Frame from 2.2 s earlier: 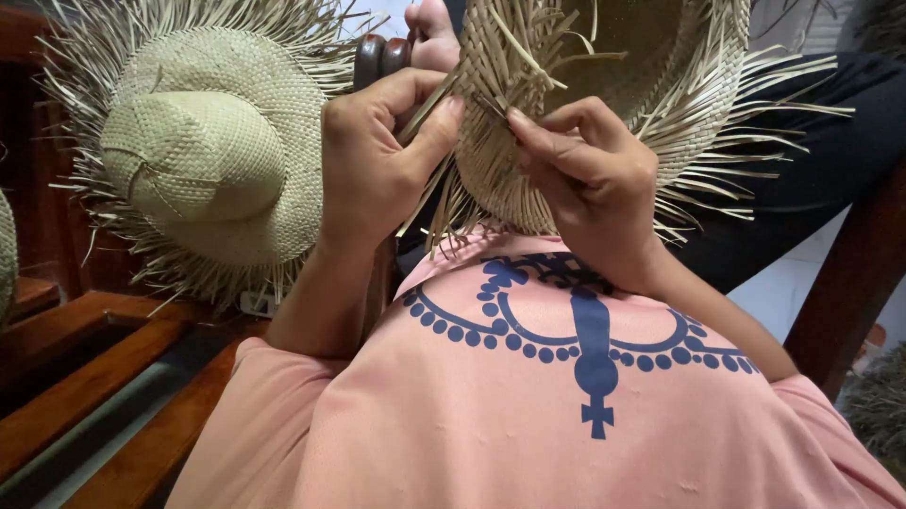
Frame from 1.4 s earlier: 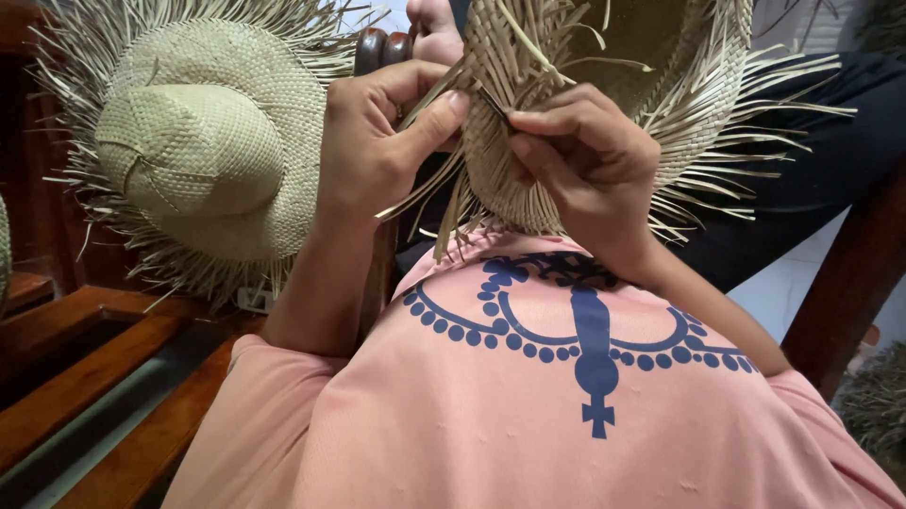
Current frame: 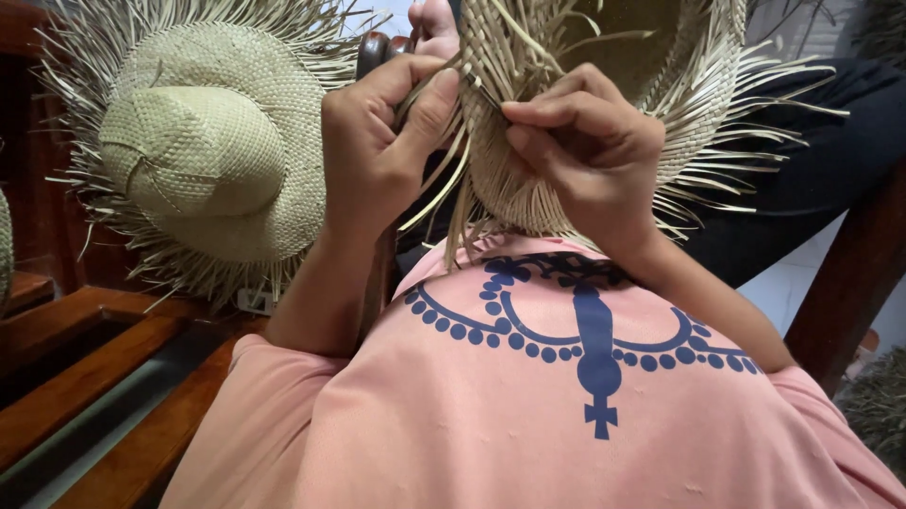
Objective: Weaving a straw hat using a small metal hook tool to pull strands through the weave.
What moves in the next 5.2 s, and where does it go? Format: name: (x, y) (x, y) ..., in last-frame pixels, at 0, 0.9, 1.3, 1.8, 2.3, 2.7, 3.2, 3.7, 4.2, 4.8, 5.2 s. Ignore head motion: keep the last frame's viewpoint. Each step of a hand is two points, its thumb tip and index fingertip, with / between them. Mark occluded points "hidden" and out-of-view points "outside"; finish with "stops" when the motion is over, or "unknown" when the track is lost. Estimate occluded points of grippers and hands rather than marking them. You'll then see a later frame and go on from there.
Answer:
partly finished woven straw hat: (604, 82) (607, 85) (608, 78) (604, 76) (598, 78) (597, 76) (578, 61) (544, 81) (566, 38) (585, 21) (577, 24)
metal hook tool with wooden handle: (510, 113) (498, 100) (521, 110) (498, 123) (492, 124) (491, 122) (477, 144) (458, 176) (469, 155) (475, 140) (508, 163)
left hand: (449, 78)/(462, 88) (463, 94)/(468, 110) (369, 90)/(416, 65) (425, 105)/(448, 103) (435, 74)/(424, 59) (431, 80)/(419, 64) (416, 95)/(420, 93) (398, 110)/(403, 119) (394, 103)/(379, 96) (439, 92)/(437, 78) (421, 73)/(425, 69)
right hand: (507, 132)/(512, 115) (498, 114)/(504, 100) (521, 142)/(534, 106) (502, 153)/(511, 114) (504, 154)/(508, 113) (503, 155)/(506, 114) (484, 169)/(485, 139) (466, 201)/(463, 167) (480, 175)/(470, 139) (485, 169)/(489, 131) (525, 198)/(496, 146)

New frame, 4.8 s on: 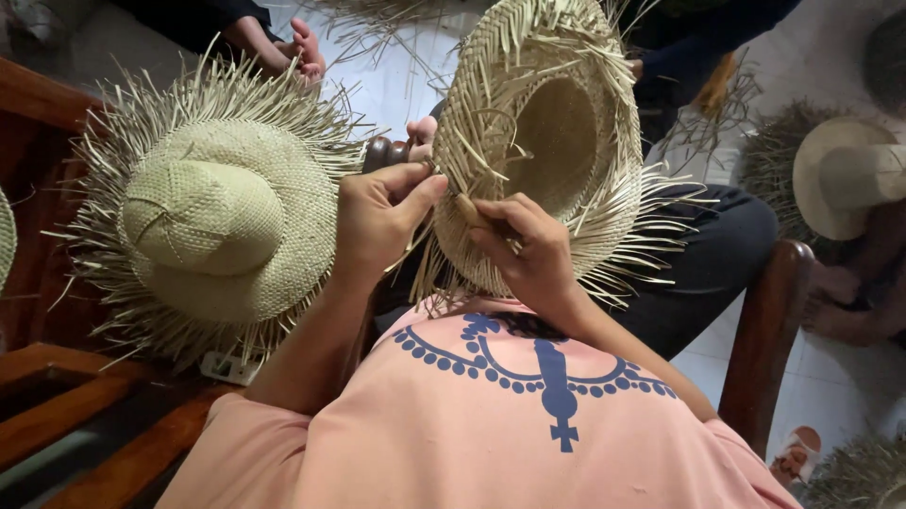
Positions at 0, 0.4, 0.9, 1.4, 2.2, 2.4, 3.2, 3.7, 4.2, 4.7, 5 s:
metal hook tool with wooden handle: (467, 209) (488, 230) (492, 234) (492, 238) (502, 191) (513, 188) (494, 208) stops
left hand: (445, 175)/(443, 167) (436, 162)/(438, 160) (437, 160)/(441, 153) (446, 175)/(443, 163) (443, 193)/(452, 193) (441, 192)/(454, 194) (441, 187)/(457, 188) (444, 185)/(464, 175) (449, 186)/(463, 172) (442, 186)/(455, 176) (439, 184)/(457, 175)
right hand: (473, 230)/(477, 204) (500, 257)/(481, 217) (501, 248)/(479, 210) (490, 254)/(485, 226) (469, 192)/(471, 197) (481, 186)/(485, 190) (509, 227)/(491, 209) stops

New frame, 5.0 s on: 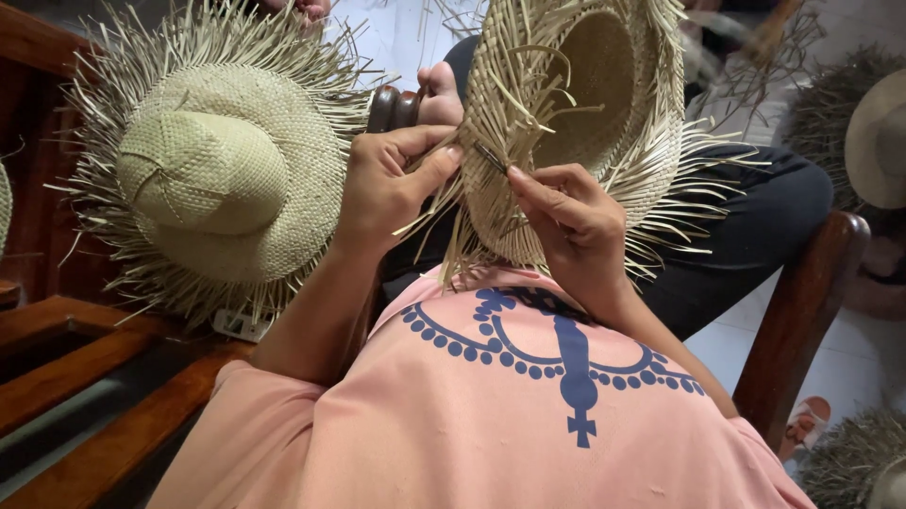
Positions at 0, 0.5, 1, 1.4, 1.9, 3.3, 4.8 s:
metal hook tool with wooden handle: (511, 175) (513, 172) (504, 162) (499, 159) (496, 161) (479, 168) (474, 176)
left hand: (450, 143)/(471, 132) (454, 144)/(474, 130) (448, 139)/(469, 127) (451, 136)/(473, 129) (453, 127)/(468, 129) (425, 146)/(432, 155) (425, 145)/(420, 142)
right hand: (523, 196)/(510, 176) (523, 192)/(509, 173) (522, 186)/(500, 164) (516, 183)/(496, 160) (509, 177)/(495, 159) (484, 185)/(482, 163) (479, 188)/(473, 168)

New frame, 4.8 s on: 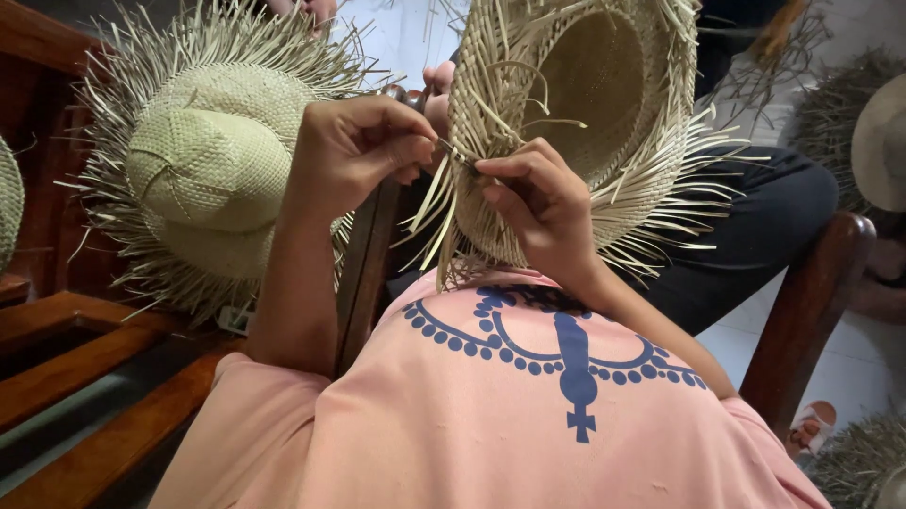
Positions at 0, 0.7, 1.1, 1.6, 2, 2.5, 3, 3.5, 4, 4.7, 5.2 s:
metal hook tool with wooden handle: (481, 174) (477, 173) (480, 169) (478, 167) (477, 171) (495, 181) (514, 203) (511, 202) (517, 198) (548, 173) (532, 152)
left hand: (433, 143)/(428, 140) (434, 143)/(431, 120) (437, 135)/(445, 124) (410, 121)/(411, 134) (446, 140)/(451, 139) (456, 136)/(468, 134) (457, 133)/(470, 124) (450, 136)/(463, 137) (457, 124)/(470, 124) (475, 143)/(482, 130) (460, 141)/(474, 145)
right hand: (486, 186)/(480, 166) (483, 186)/(477, 166) (485, 183)/(483, 162) (484, 187)/(478, 164) (481, 186)/(478, 162) (513, 204)/(490, 172) (535, 224)/(514, 189) (529, 222)/(506, 190) (531, 216)/(510, 185) (510, 184)/(509, 168) (495, 160)/(507, 163)

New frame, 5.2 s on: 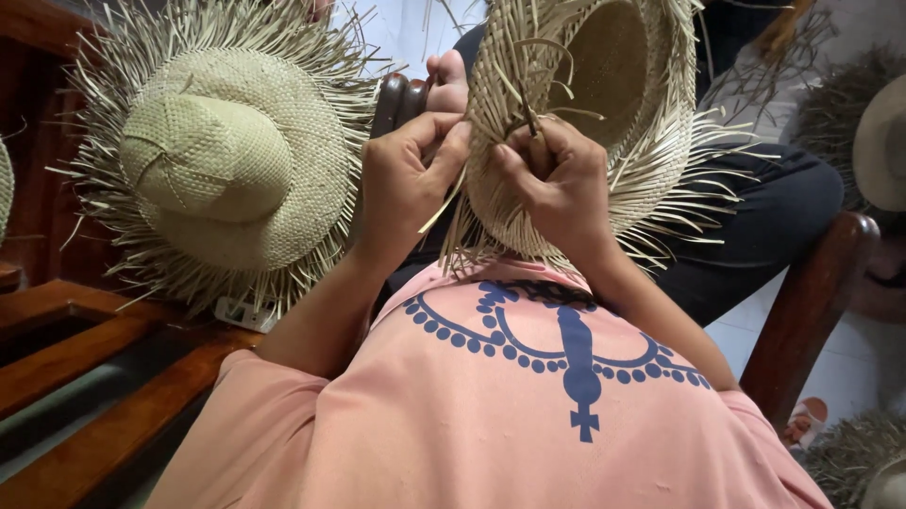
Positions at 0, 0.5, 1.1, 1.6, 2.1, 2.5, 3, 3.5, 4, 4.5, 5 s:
metal hook tool with wooden handle: (537, 143) (534, 174) (515, 171) (516, 168) (513, 169) (512, 169) (509, 164) stops
left hand: (463, 130)/(478, 135) (461, 151)/(473, 144) (474, 147)/(483, 144) (469, 143)/(483, 142) (464, 143)/(481, 141) (467, 137)/(480, 137) (470, 134)/(481, 138) (469, 137)/(477, 142) (472, 128)/(484, 133) (461, 108)/(477, 126) (462, 145)/(474, 154)
right hand: (498, 150)/(511, 154) (529, 198)/(525, 154) (530, 193)/(512, 172) (532, 191)/(515, 169) (525, 192)/(511, 170) (512, 195)/(509, 169) (513, 188)/(508, 162) (522, 172)/(506, 155) (510, 173)/(501, 145) (503, 177)/(501, 155) (504, 176)/(506, 153)

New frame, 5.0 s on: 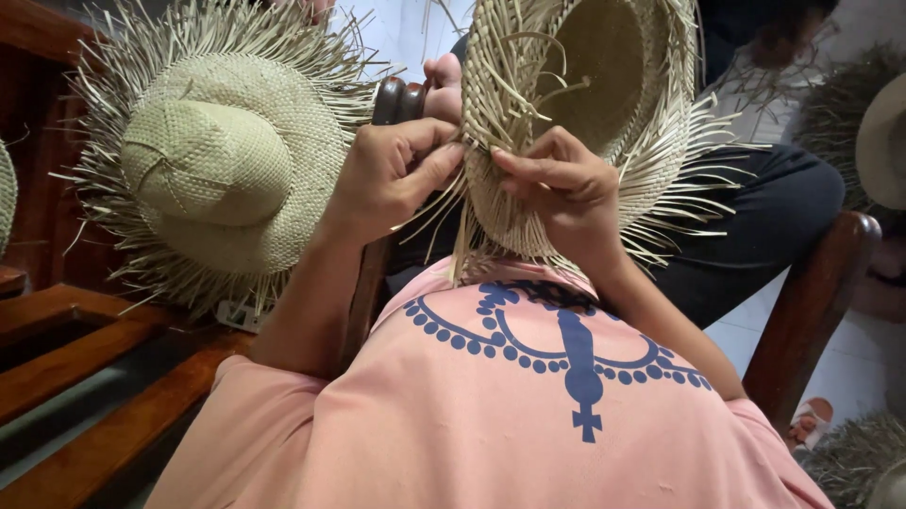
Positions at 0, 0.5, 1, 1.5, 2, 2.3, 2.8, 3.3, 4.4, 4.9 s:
metal hook tool with wooden handle: (500, 160) (490, 148) (485, 151) (486, 150) (484, 153) (487, 153) (483, 152) (504, 163) (515, 181) (528, 185)
left hand: (458, 147)/(470, 155) (451, 146)/(465, 158) (452, 150)/(460, 150) (449, 130)/(446, 122) (451, 131)/(443, 116) (448, 120)/(461, 110) (413, 108)/(421, 130) (464, 129)/(475, 134) (452, 119)/(461, 116) (470, 130)/(479, 125)
right hand: (500, 177)/(501, 154) (492, 157)/(485, 137) (486, 168)/(485, 141) (488, 168)/(487, 140) (489, 171)/(486, 148) (494, 167)/(489, 144) (493, 171)/(485, 143) (507, 173)/(494, 153) (540, 209)/(509, 176) (532, 201)/(514, 166)

